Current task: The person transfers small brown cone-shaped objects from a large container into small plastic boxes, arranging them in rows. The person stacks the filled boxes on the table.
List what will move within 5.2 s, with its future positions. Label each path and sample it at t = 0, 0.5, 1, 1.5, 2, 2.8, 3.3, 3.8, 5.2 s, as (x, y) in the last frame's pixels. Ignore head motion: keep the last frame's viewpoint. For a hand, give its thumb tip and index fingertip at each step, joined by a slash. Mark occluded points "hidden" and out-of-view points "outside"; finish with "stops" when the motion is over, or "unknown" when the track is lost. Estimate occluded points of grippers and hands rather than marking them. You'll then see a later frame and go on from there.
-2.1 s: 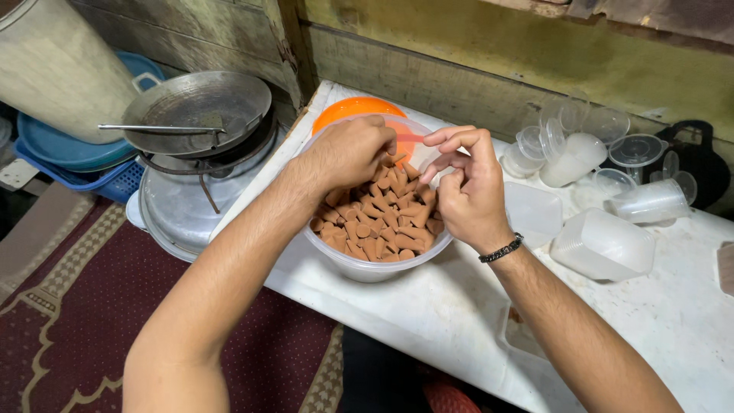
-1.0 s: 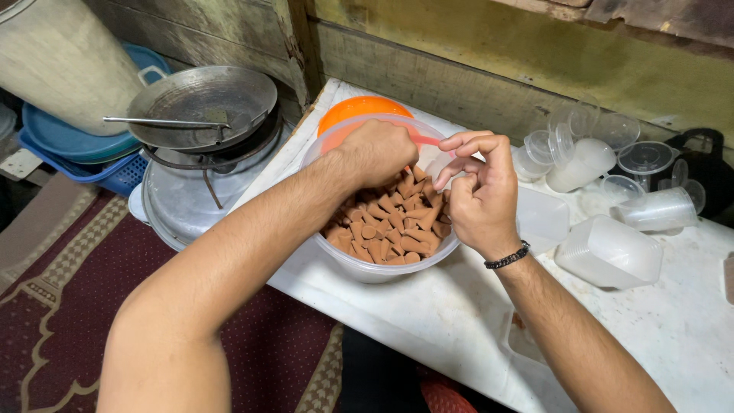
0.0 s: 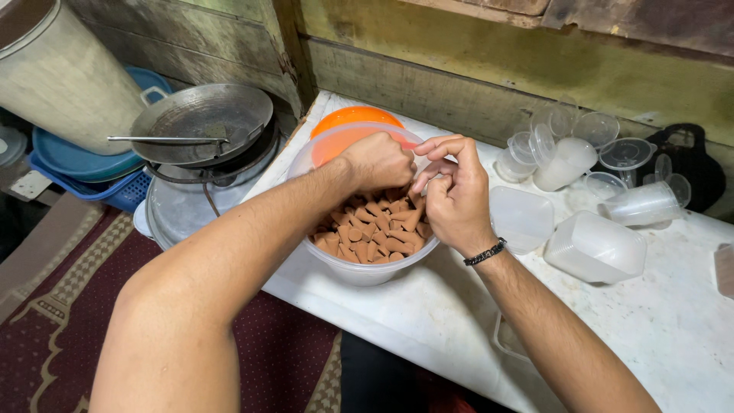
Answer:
brown incense cone: hidden hidden (550, 309) (571, 348) (568, 332) (558, 327) (552, 325) (550, 323) (560, 319)
left hand: (395, 170)/(390, 177) (376, 162)/(376, 162) (508, 289)/(507, 293) (544, 325)/(539, 324) (516, 284)/(518, 274) (515, 299)/(515, 302) (516, 298)/(517, 301) (516, 297)/(517, 302) (529, 306)/(535, 293)
right hand: (448, 178)/(435, 159) (457, 176)/(455, 167) (553, 301)/(553, 296) (560, 351)/(556, 327) (563, 343)/(560, 331) (549, 332)/(550, 329) (551, 335)/(554, 318) (552, 336)/(554, 317) (531, 283)/(559, 277)

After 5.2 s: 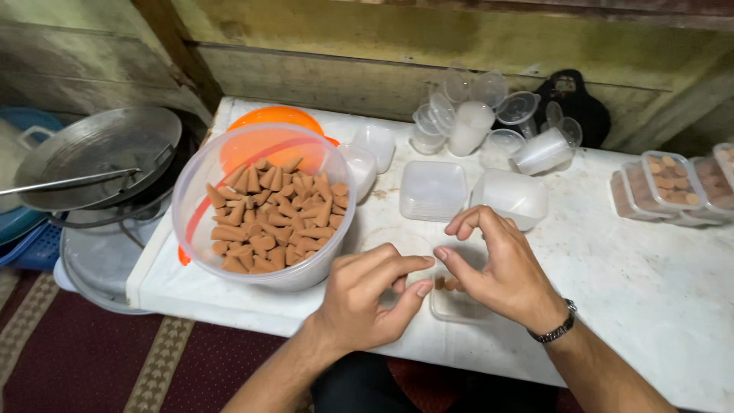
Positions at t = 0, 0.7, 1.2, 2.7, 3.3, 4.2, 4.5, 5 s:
brown incense cone: hidden hidden hidden (485, 278) (443, 284) (438, 296) stops
left hand: (427, 277)/(430, 264) (266, 202)/(278, 205) (295, 196)/(289, 181) (472, 283)/(476, 271) (438, 268)/(445, 269) (435, 267)/(441, 272) (434, 267)/(442, 273) (437, 265)/(445, 263)
right hand: (440, 252)/(463, 240) (305, 148)/(293, 139) (306, 150)/(296, 135) (496, 279)/(485, 285) (449, 298)/(453, 297) (444, 305)/(441, 294) (443, 302)/(439, 296) (446, 305)/(447, 293)

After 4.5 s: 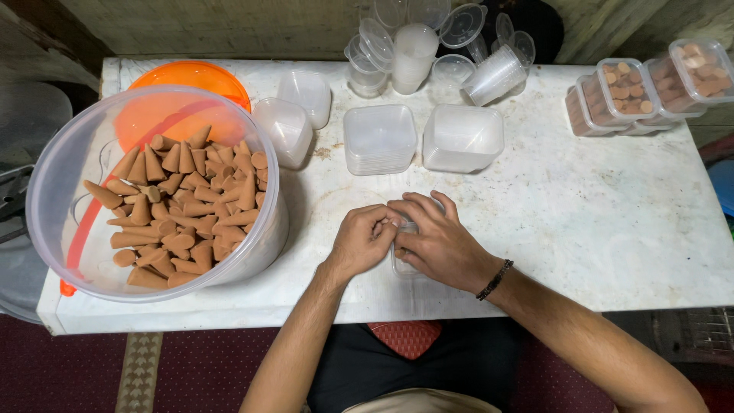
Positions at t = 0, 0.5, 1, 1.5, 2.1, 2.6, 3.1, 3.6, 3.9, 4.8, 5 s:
brown incense cone: hidden hidden hidden hidden hidden hidden hidden (214, 186) (408, 216) (424, 249) (414, 254)
left hand: (393, 222)/(401, 227) (395, 220)/(403, 216) (354, 273)/(362, 263) (147, 198)/(157, 187) (220, 186)/(211, 174) (223, 191)/(209, 169) (189, 173)/(183, 177) (238, 200)/(235, 186) (393, 238)/(399, 213) (389, 219)/(393, 210) (393, 223)/(399, 220)
right hand: (407, 257)/(402, 251) (410, 260)/(409, 248) (383, 226)/(374, 219) (186, 120)/(162, 115) (191, 130)/(178, 122) (190, 136)/(178, 127) (192, 135)/(177, 125) (308, 169)/(300, 155) (426, 229)/(414, 206) (439, 251)/(431, 242) (426, 256)/(421, 251)

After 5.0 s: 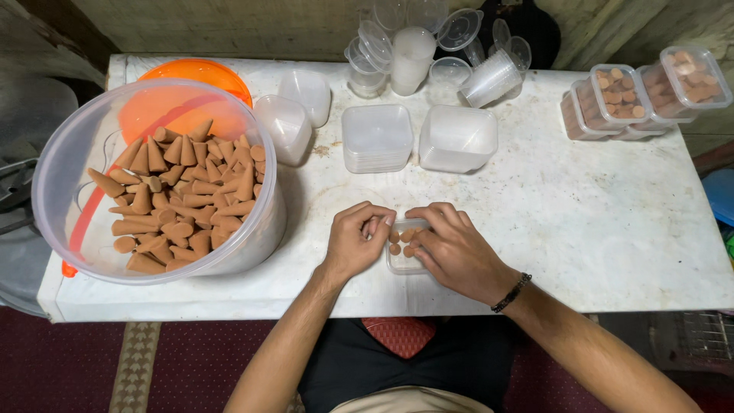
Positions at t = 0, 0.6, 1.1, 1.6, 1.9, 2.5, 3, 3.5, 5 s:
left hand: (389, 219)/(395, 216) (390, 221)/(397, 219) (390, 220)/(398, 219) (390, 220)/(397, 219) (391, 221)/(398, 219) (385, 220)/(391, 206) (132, 191)/(158, 171) (116, 165)/(128, 153) (155, 186)/(141, 172)
right hand: (421, 252)/(416, 247) (415, 249)/(414, 247) (413, 251)/(413, 249) (413, 252)/(412, 247) (412, 251)/(411, 246) (414, 249)/(412, 234) (214, 179)/(198, 178) (188, 161)/(168, 155) (196, 160)/(180, 153)

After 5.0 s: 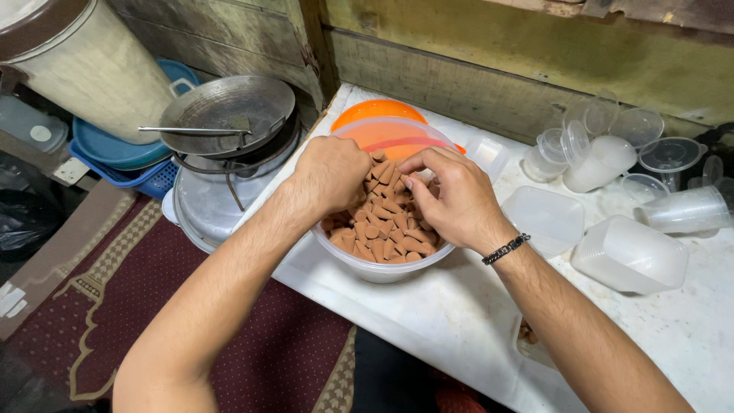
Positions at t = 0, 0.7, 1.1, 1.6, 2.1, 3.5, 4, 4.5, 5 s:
brown incense cone: hidden (511, 265) (627, 367) (612, 359) (559, 351) (549, 343) stops
left hand: (357, 188)/(352, 174) (505, 266)/(506, 252) (615, 357)/(627, 355) (604, 370)/(620, 354) (545, 307)/(550, 288) (546, 308)/(550, 296) (545, 309)/(551, 297) (545, 309)/(551, 298) (546, 305)/(553, 291)
right hand: (413, 184)/(406, 175) (541, 251)/(539, 240) (651, 361)/(636, 353) (629, 370)/(626, 364) (570, 356)/(572, 355) (561, 349)/(565, 348) (552, 345)/(561, 343) (558, 351)/(563, 343) (568, 356)/(577, 347)

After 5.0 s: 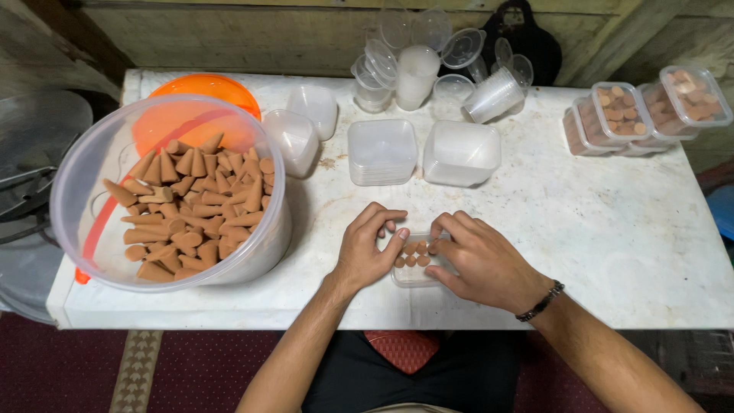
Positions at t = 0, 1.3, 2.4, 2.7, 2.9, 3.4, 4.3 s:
brown incense cone: hidden hidden (251, 186) (426, 231) (463, 231) (443, 251) (433, 248)
left hand: (405, 230)/(406, 215) (212, 204)/(212, 195) (241, 198)/(223, 190) (415, 243)/(411, 227) (454, 241)/(452, 226) (420, 224)/(418, 205) (418, 229)/(420, 213)
right hand: (434, 267)/(440, 255) (206, 151)/(170, 130) (304, 145)/(289, 133) (456, 216)/(442, 216) (482, 237)/(482, 228) (455, 254)/(453, 246) (438, 266)/(437, 263)

